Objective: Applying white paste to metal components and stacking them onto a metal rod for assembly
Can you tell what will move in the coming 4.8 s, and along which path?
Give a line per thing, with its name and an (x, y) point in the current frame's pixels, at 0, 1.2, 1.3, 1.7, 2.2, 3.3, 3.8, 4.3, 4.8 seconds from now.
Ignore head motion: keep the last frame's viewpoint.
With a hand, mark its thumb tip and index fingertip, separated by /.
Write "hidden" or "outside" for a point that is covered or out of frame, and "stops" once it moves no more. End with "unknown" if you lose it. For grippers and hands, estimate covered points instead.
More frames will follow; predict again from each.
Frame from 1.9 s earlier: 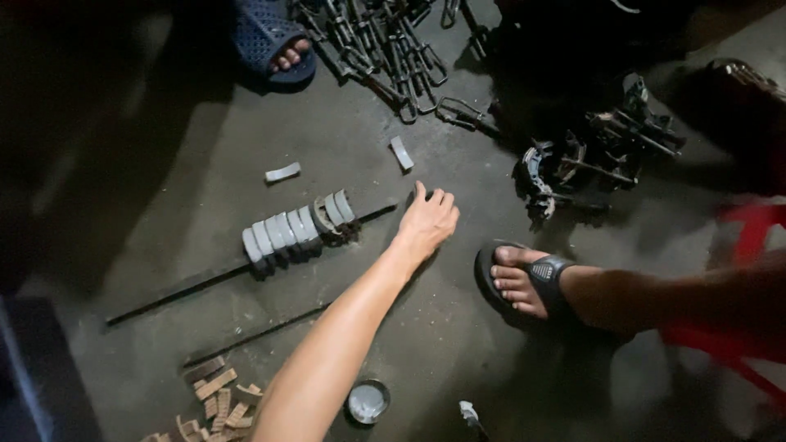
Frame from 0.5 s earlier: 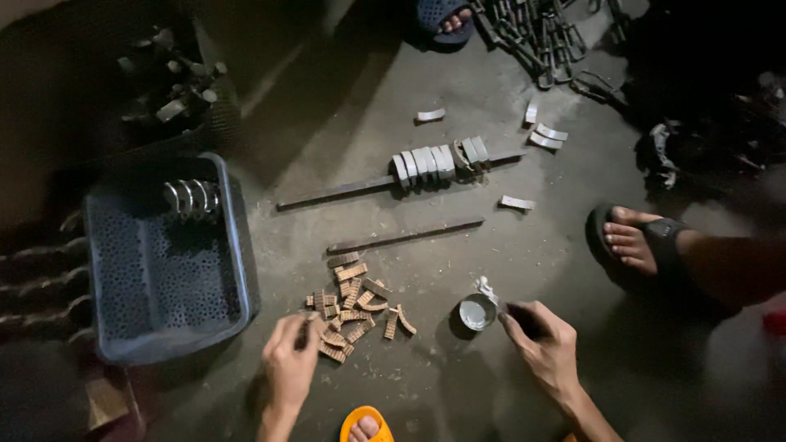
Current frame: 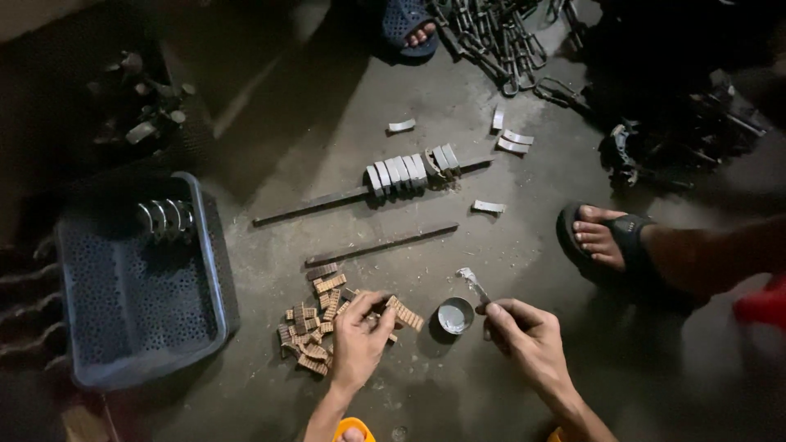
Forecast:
small metal spatula: (478, 291) (475, 287) (495, 277) (441, 293) (465, 263) (474, 284) (493, 343) (504, 336) (455, 342)
curved ribbed brake pad: (405, 314) (442, 302) (439, 302) (442, 340) (440, 299) (437, 303) (448, 248) (494, 226) (494, 226)
left hand: (393, 313)/(393, 296) (440, 329)/(424, 322) (433, 325)/(421, 306) (432, 316)/(445, 305) (438, 325)/(429, 308) (435, 326)/(425, 317) (444, 260)/(443, 244) (406, 254)/(401, 241) (312, 286)/(315, 277)
right hand: (489, 308)/(479, 316) (489, 309)/(487, 302) (506, 301)/(501, 297) (459, 316)/(451, 299) (474, 290)/(465, 285) (486, 305)/(485, 301) (506, 359)/(500, 356) (513, 354)/(508, 354) (465, 359)/(461, 353)

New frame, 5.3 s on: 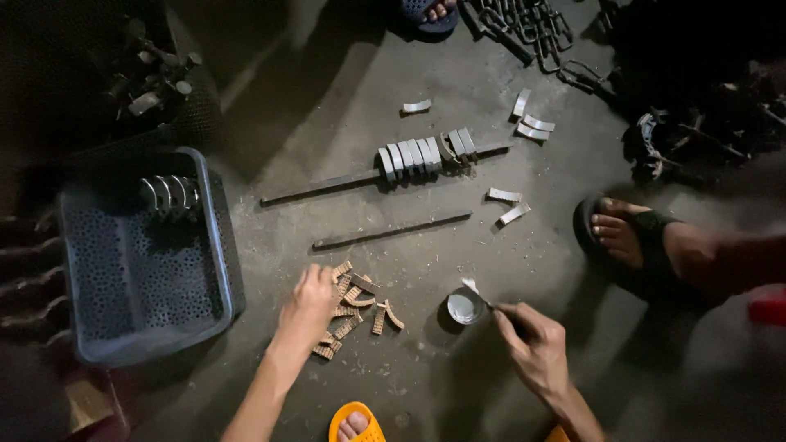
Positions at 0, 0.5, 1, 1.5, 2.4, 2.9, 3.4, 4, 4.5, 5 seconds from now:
small metal spatula: (484, 302) (453, 295) (484, 295) (488, 260) (474, 255) (462, 287) (471, 282) (486, 327) (492, 315) (471, 337)
curved ribbed brake pad: (340, 287) (419, 273) (429, 273) (435, 284) (451, 295) (430, 281) (441, 286) (402, 126) (415, 129) (415, 129)
left hand: (320, 287)/(328, 270) (418, 299)/(403, 292) (431, 302)/(418, 296) (434, 311)/(422, 300) (450, 316)/(444, 301) (431, 302)/(419, 297) (444, 308)/(427, 306) (399, 129)/(395, 117) (334, 204)/(330, 194) (312, 307)/(312, 289)
right hand: (497, 320)/(495, 309) (472, 313)/(461, 322) (484, 308)/(479, 304) (498, 285)/(492, 283) (482, 283)/(474, 280) (477, 305)/(473, 303) (483, 299)/(482, 293) (500, 343)/(499, 340) (505, 333)/(500, 329) (489, 357)/(483, 349)

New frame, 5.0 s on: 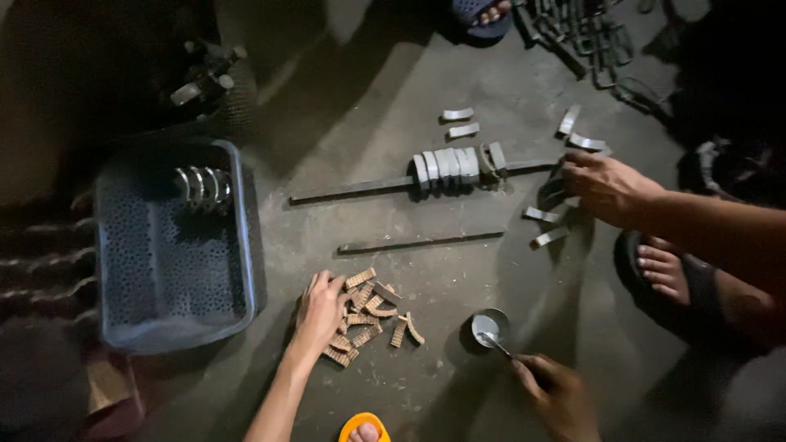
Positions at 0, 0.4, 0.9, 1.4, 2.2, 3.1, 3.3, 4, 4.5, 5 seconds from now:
small metal spatula: (502, 350) (503, 344) (528, 326) (499, 316) (507, 308) (509, 278) (509, 278) (507, 315) (508, 306) (491, 377)
curved ribbed brake pad: (360, 277) (361, 275) (358, 265) (476, 294) (475, 306) (484, 317) (481, 312) (460, 296) (469, 302) (367, 239)
left hand: (345, 295)/(346, 277) (354, 287)/(355, 275) (358, 287)/(348, 270) (477, 330)/(461, 318) (475, 338)/(461, 334) (485, 347)/(474, 314) (479, 339)/(472, 323) (467, 330)/(457, 320) (469, 335)/(459, 326) (376, 256)/(364, 242)
right hand: (519, 373)/(513, 364) (519, 368)/(515, 356) (534, 347)/(535, 335) (515, 337)/(503, 347) (524, 329)/(519, 321) (513, 307)/(506, 301) (515, 309)/(507, 303) (503, 333)/(494, 339) (524, 326)/(514, 328) (508, 399)/(501, 405)

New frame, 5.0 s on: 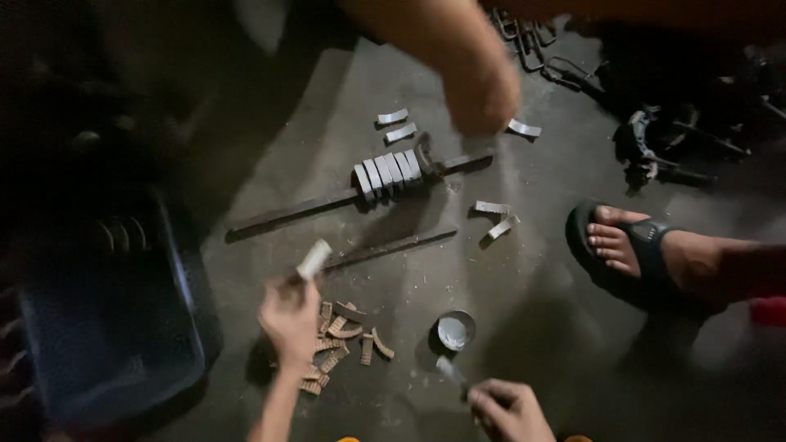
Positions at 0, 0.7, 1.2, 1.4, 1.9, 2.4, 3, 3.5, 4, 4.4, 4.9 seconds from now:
small metal spatula: (457, 378) (487, 383) (478, 339) (473, 337) (461, 333) (450, 333) (451, 341) (456, 333) (429, 349) (433, 352) (481, 310)
small round cup of white paste: (454, 330) (454, 330) (449, 336) (443, 330) (446, 331) (432, 314) stops
curved ribbed brake pad: (313, 259) (384, 99) stops
curved ribbed brake pad: hidden hidden hidden hidden hidden hidden hidden (309, 325) (407, 337) (410, 337) (416, 347)
left hand: (315, 281)/(300, 269) (350, 112)/(349, 94) (460, 361)/(434, 305) (450, 354)/(435, 302) (447, 342)/(433, 307) (438, 336)/(411, 292) (268, 325)/(295, 300) (306, 339)/(298, 326) (407, 364)/(389, 363) (410, 363)/(394, 366) (410, 370)/(396, 358)
right hand: (474, 398)/(469, 405) (593, 253)/(578, 267) (497, 360)/(498, 354) (486, 354)/(486, 346) (487, 349)/(483, 339) (468, 354)/(464, 349) (463, 359)/(471, 343) (467, 355)/(459, 360) (446, 364)/(437, 375) (452, 372)/(450, 367) (491, 340)/(489, 326)

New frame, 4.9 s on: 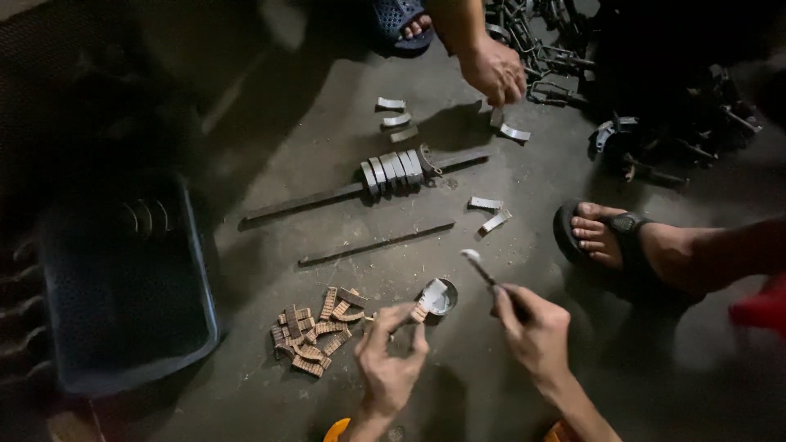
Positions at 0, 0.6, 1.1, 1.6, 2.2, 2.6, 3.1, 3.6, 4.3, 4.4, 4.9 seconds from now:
small metal spatula: (484, 273) (449, 266) (440, 308) (444, 310) (482, 318) (472, 344) (469, 322) (462, 325) (436, 311) (436, 309) (450, 301)
curved ribbed brake pad: (429, 300) (437, 312) (428, 291) (427, 299) (445, 238) (501, 171) (498, 178) stops
curved ribbed brake pad: hidden hidden hidden hidden hidden hidden hidden (315, 309) (423, 296) stops
left hand: (422, 327)/(410, 314) (428, 330)/(420, 293) (424, 322)/(411, 305) (425, 326)/(413, 322) (432, 256)/(430, 233) (490, 177)/(485, 166) (311, 283)/(311, 271) (317, 309)/(313, 295) (420, 324)/(406, 314) (421, 325)/(408, 320) (429, 327)/(414, 327)
right hand: (494, 298)/(492, 286) (456, 300)/(451, 289) (458, 321)/(449, 323) (459, 329)/(458, 328) (496, 341)/(493, 336) (488, 363)/(487, 360) (486, 344)/(481, 337) (472, 343)/(473, 331) (454, 326)/(444, 338) (454, 323)/(446, 330) (462, 319)/(459, 315)

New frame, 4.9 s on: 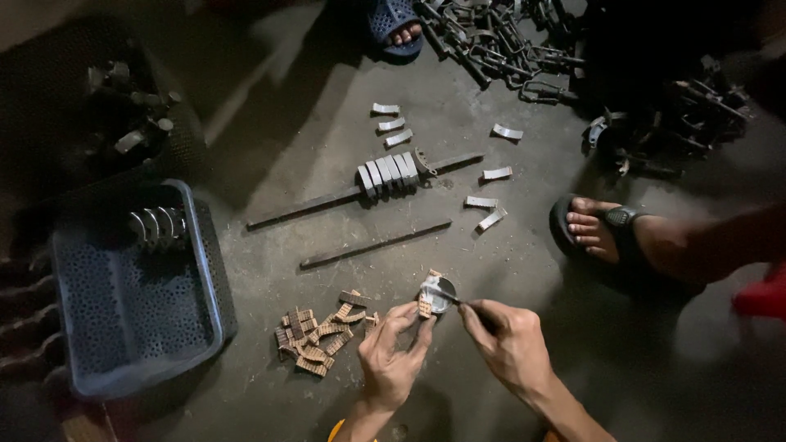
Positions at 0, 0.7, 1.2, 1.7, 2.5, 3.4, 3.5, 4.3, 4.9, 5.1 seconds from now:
small metal spatula: (451, 297) (425, 291) (460, 266) (457, 293) (487, 301) (466, 322) (465, 317) (455, 295) (431, 303) (450, 282)
curved ribbed brake pad: (429, 295) (436, 342) (432, 299) (420, 295) (409, 274) (500, 190) stops
curved ribbed brake pad: hidden hidden hidden hidden hidden hidden hidden (351, 304) (419, 285) (414, 283)
left hand: (430, 324)/(416, 324) (429, 317)/(439, 304) (430, 326)/(422, 308) (420, 321)/(408, 311) (407, 298)/(401, 275) (369, 242)/(365, 232) (333, 271)/(333, 259) (365, 315)/(363, 297) (423, 314)/(409, 303) (417, 314)/(402, 303)
right hand: (463, 315)/(460, 312) (444, 320)/(435, 303) (470, 293)/(461, 293) (469, 312)/(463, 309) (497, 320)/(491, 314) (481, 339)/(477, 332) (479, 338)/(476, 331) (464, 310)/(466, 294) (449, 315)/(441, 327) (466, 300)/(462, 306)

